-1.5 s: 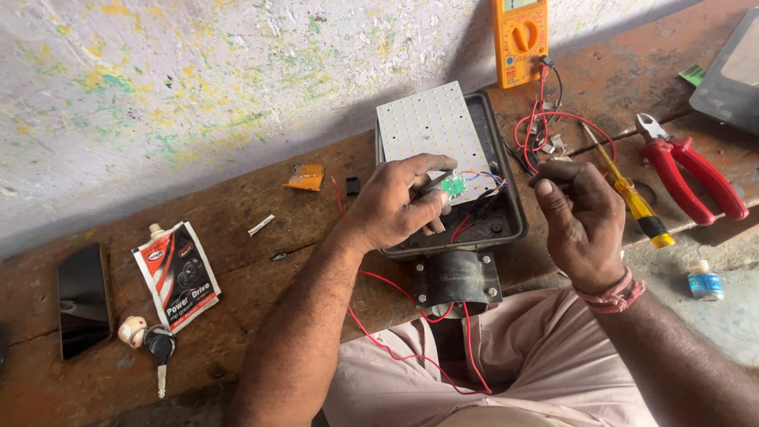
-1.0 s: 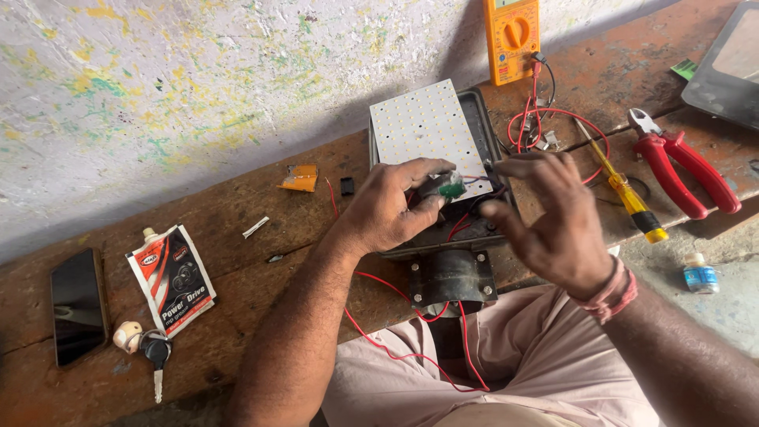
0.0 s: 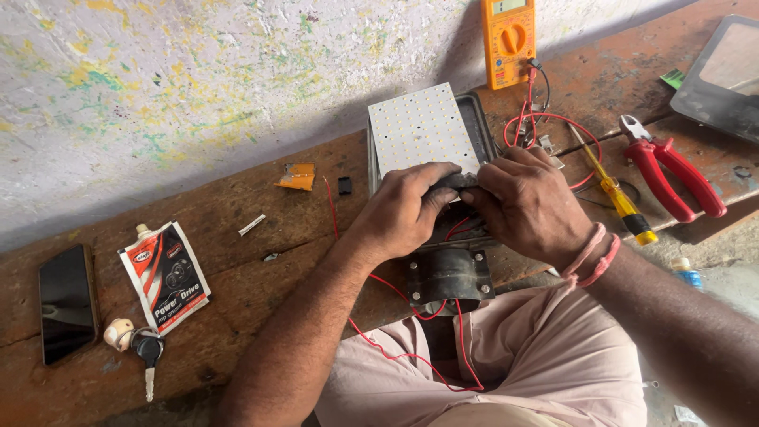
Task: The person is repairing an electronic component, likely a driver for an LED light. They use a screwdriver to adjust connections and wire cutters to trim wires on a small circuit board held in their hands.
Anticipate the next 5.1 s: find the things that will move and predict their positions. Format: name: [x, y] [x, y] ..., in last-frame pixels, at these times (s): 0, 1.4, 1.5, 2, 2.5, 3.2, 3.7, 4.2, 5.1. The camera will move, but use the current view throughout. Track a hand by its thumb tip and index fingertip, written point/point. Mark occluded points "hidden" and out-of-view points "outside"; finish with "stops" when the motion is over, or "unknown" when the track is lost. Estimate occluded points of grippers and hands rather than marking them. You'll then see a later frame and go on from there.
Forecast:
small LED driver circuit board in dark casing: [458, 181] [446, 185] [449, 186] [441, 180] [436, 190] [446, 195] [452, 202] stops
red-handled wire cutters: [662, 166] [662, 166] [662, 166] [656, 168] [596, 195] [512, 192] [528, 192] [537, 198] [565, 208]
left hand: [454, 192]/[458, 170] [448, 197]/[445, 179] [450, 198]/[447, 178] [445, 193]/[450, 171] [449, 203]/[452, 178] [458, 208]/[456, 187] [463, 218]/[461, 196] [464, 214]/[462, 195] [464, 218]/[462, 189]
right hand: [468, 199]/[491, 196] [552, 148]/[548, 130] [568, 165]/[596, 157] [640, 200]/[671, 179] [594, 228]/[585, 212] [582, 206]/[526, 157] [582, 205]/[540, 156] [578, 217]/[545, 180] [583, 241]/[565, 212]

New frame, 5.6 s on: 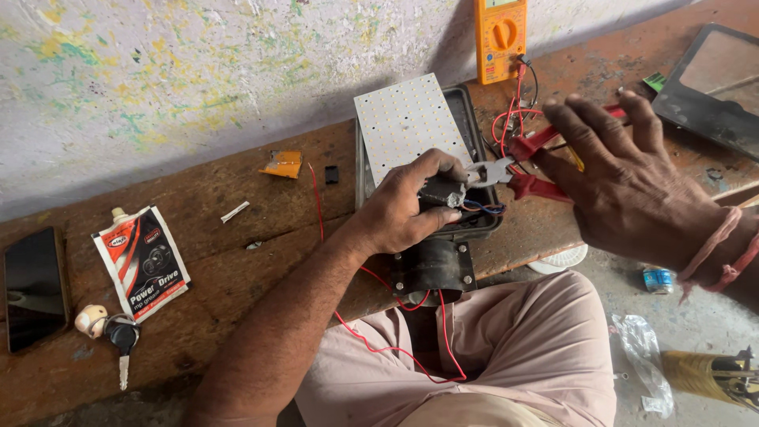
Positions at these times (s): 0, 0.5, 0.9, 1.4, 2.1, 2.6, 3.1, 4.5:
red-handled wire cutters: [536, 164] [513, 178] [506, 181] [509, 185] [614, 162] [527, 182] [516, 176] [513, 188]
left hand: [454, 216]/[459, 176] [447, 219]/[464, 140] [441, 220]/[459, 138] [438, 215]/[454, 135] [450, 213]/[460, 170] [443, 199]/[449, 171] [446, 197]/[443, 179] [449, 206]/[448, 190]
right hand: [572, 191]/[537, 149] [557, 198]/[515, 160] [550, 190]/[516, 149] [543, 197]/[536, 170] [608, 205]/[597, 172] [566, 207]/[536, 167] [568, 203]/[524, 154] [542, 214]/[524, 178]

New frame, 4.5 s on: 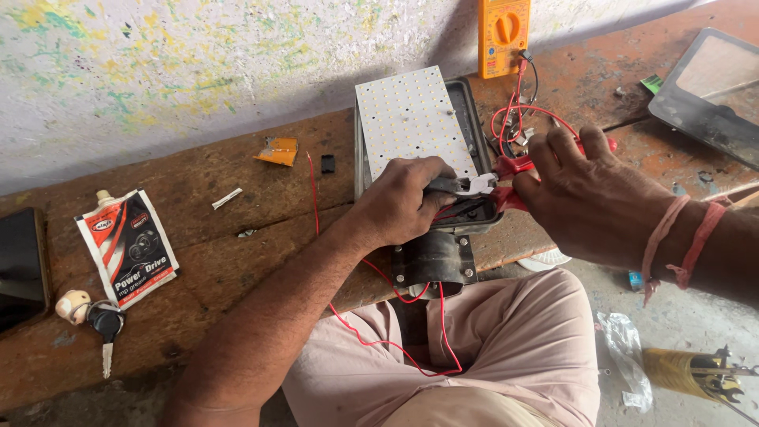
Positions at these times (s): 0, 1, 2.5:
small LED driver circuit board in dark casing: [445, 185] [438, 181] [460, 172]
red-handled wire cutters: [517, 180] [623, 139] [635, 149]
left hand: [449, 198]/[448, 182] [447, 196]/[452, 168] [449, 183]/[443, 164]
right hand: [543, 207]/[526, 171] [604, 166]/[629, 155] [459, 190]/[456, 175]

